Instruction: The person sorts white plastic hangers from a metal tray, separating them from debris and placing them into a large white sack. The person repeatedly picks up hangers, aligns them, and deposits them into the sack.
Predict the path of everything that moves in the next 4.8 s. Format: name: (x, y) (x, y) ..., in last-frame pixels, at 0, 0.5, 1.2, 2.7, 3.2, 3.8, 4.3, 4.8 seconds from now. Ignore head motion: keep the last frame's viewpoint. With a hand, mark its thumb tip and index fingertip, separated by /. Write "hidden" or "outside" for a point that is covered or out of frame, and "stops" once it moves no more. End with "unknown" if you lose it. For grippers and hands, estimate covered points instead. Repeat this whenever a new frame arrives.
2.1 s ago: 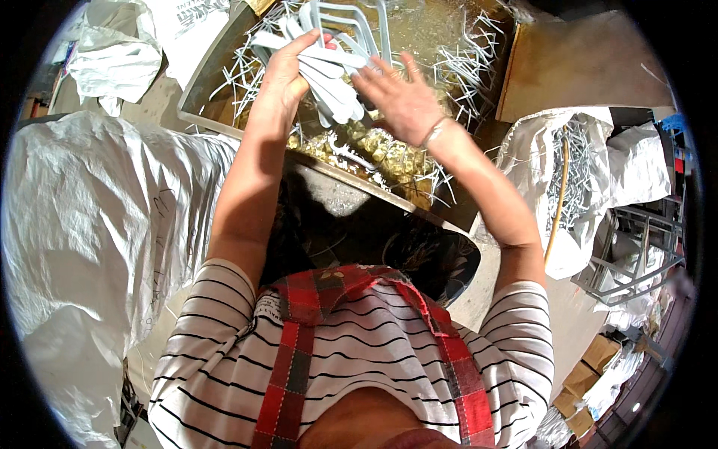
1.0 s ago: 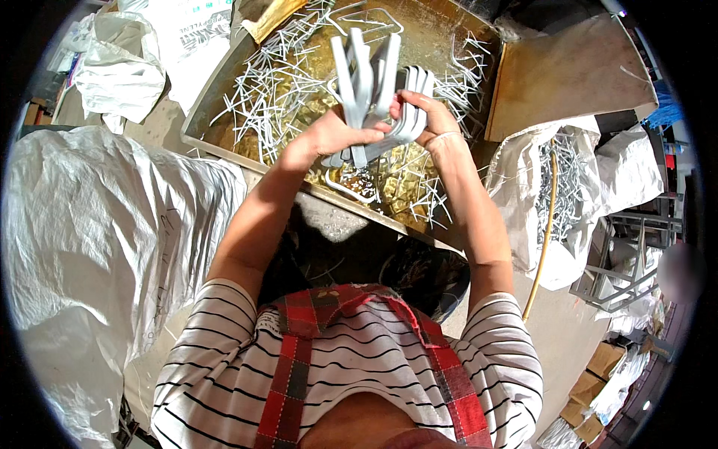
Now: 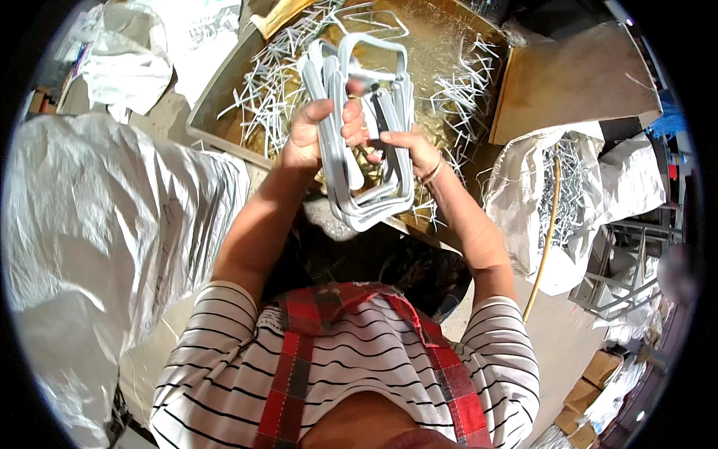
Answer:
bundle of white plastic hangers: (359, 129) (401, 98) hidden hidden hidden hidden hidden hidden
left hand: (327, 100)/(360, 87) (337, 135)/(335, 94) (43, 366)/(49, 349) unknown
right hand: (388, 128)/(378, 127) (441, 108)/(444, 103) unknown

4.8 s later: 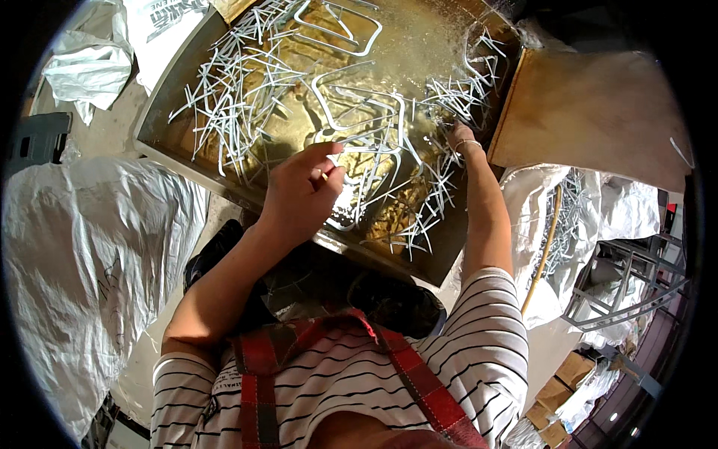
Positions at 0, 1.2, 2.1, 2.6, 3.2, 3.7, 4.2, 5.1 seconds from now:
bundle of white plastic hangers: hidden hidden (224, 124) (198, 130) (244, 121) (298, 134) (285, 134) (317, 129)
left hand: (334, 174)/(334, 152) (367, 178)/(387, 153) (297, 94)/(299, 104) (208, 82)/(222, 79) (283, 102)/(285, 89) (342, 130)/(331, 106) (288, 93)/(298, 100) (298, 108)/(310, 110)
right hand: (452, 130)/(453, 124) (388, 182)/(390, 178) (444, 77)/(435, 66) (293, 144)/(309, 88) (382, 135)/(384, 121) (413, 145)/(403, 127) (415, 126)/(426, 105) (408, 107)/(396, 113)

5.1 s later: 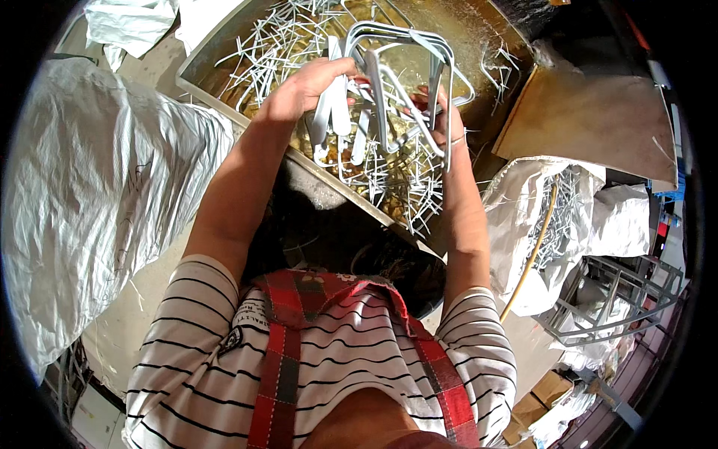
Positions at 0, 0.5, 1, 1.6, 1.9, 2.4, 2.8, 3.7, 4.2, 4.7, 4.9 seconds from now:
bundle of white plastic hangers: (365, 92) (281, 47) (365, 85) (261, 52) (299, 57) (355, 79) (334, 63) (352, 75) (319, 55) (326, 55) (323, 46)
left hand: (360, 66)/(366, 72) (318, 34)/(318, 34) (391, 73)/(387, 65) (267, 17)/(273, 17) (326, 50)/(321, 50) (367, 63)/(369, 61) (318, 27)/(323, 28) (365, 63)/(366, 62) (328, 27)/(328, 27) (295, 16)/(306, 18) (336, 41)/(338, 39)
right hand: (440, 92)/(429, 96) (484, 128)/(490, 127) (430, 59)/(432, 40) (402, 132)/(406, 132) (399, 119)/(401, 115) (425, 77)/(452, 48) (414, 115)/(411, 118) (408, 67)/(418, 20) (364, 132)/(376, 118) (373, 117)/(377, 110) (391, 109)/(406, 91)

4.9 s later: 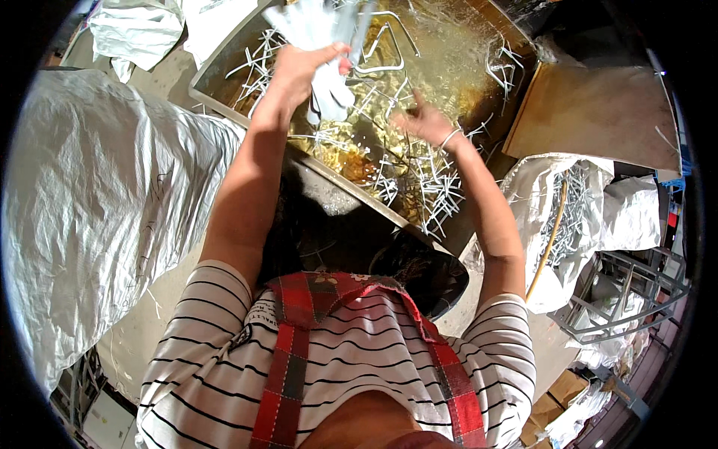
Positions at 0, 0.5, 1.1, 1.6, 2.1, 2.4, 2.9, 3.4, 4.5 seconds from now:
bundle of white plastic hangers: (325, 56) (399, 84) (398, 91) (378, 97) (374, 108) (385, 118) (447, 97) (447, 145) (351, 9)
left hand: (338, 50)/(340, 48) (393, 108)/(400, 98) (362, 64)/(367, 67) (334, 41)/(374, 61) (376, 73)/(400, 62) (354, 81)/(392, 72) (358, 62)/(363, 59) (319, 62)/(320, 66) (315, 106)/(318, 96)
right hand: (396, 112)/(409, 93) (433, 73)/(424, 70) (427, 90)/(420, 82) (392, 178)/(389, 159) (380, 195)/(366, 171) (427, 110)/(426, 101) (475, 92)/(480, 83) (447, 137)/(459, 129) (346, 2)/(361, 1)

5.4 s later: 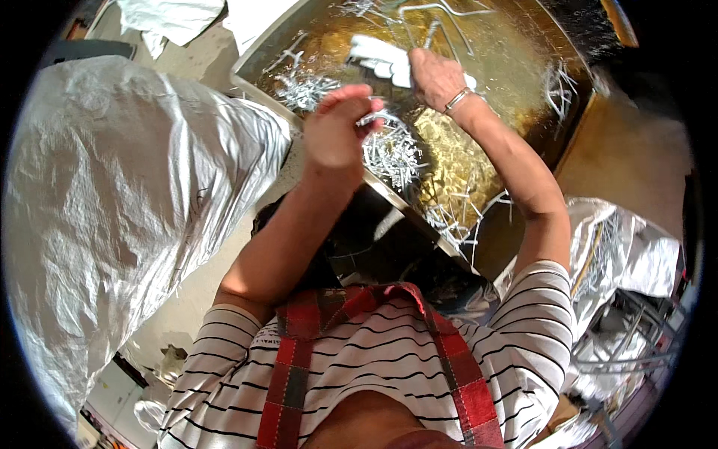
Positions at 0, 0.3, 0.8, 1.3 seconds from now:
bundle of white plastic hangers: (395, 64) (519, 145) (475, 201) (431, 155)
pile of thin white plastic scraps: (376, 140) (396, 156) (396, 156) (399, 141)
left hand: (361, 99)/(364, 92) (332, 47)/(326, 46) (359, 92)/(335, 86) (403, 116)/(392, 117)
right hand: (420, 78)/(421, 62) (512, 148)/(536, 142) (472, 192)/(490, 190) (428, 144)/(446, 142)

